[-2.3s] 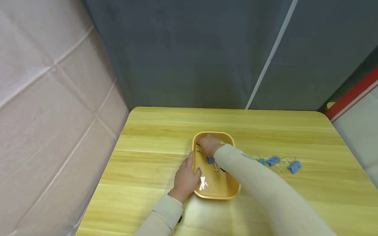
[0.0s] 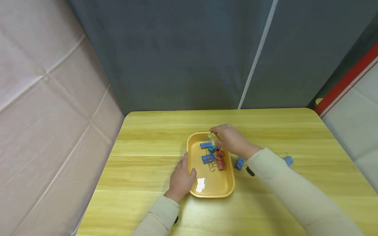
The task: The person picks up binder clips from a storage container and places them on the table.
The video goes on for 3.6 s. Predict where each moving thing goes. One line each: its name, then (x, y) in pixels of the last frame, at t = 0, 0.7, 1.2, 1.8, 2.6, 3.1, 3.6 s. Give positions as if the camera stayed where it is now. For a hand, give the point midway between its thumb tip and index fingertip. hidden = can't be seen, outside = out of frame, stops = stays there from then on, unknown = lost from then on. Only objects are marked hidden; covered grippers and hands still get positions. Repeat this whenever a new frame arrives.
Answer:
yellow binder clip: (213, 137) (235, 132) (247, 132) (263, 132) (278, 136) (285, 139) (293, 143)
right hand: (213, 137) (235, 132) (248, 131) (263, 133) (278, 136) (287, 139) (296, 144)

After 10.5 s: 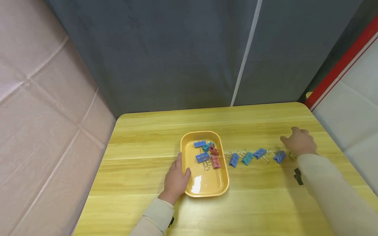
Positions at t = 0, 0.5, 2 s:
right hand: (290, 134) (277, 128) (226, 127)

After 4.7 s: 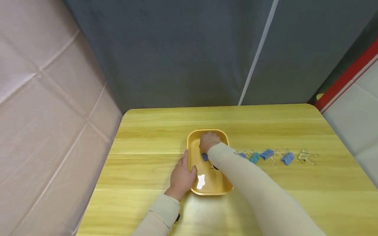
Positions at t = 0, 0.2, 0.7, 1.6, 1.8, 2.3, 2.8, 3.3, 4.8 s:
blue binder clip: hidden hidden hidden hidden hidden hidden (200, 141) (200, 140) (222, 139)
right hand: (203, 145) (203, 146) (202, 144) (202, 145) (201, 145) (200, 145) (201, 146) (198, 141) (221, 141)

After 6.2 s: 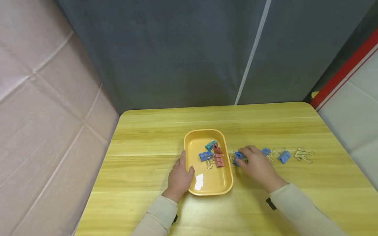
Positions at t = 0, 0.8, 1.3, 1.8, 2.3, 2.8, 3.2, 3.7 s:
blue binder clip: (240, 155) (240, 166) (239, 172) (237, 175) stops
right hand: (239, 156) (241, 168) (240, 173) (238, 176) stops

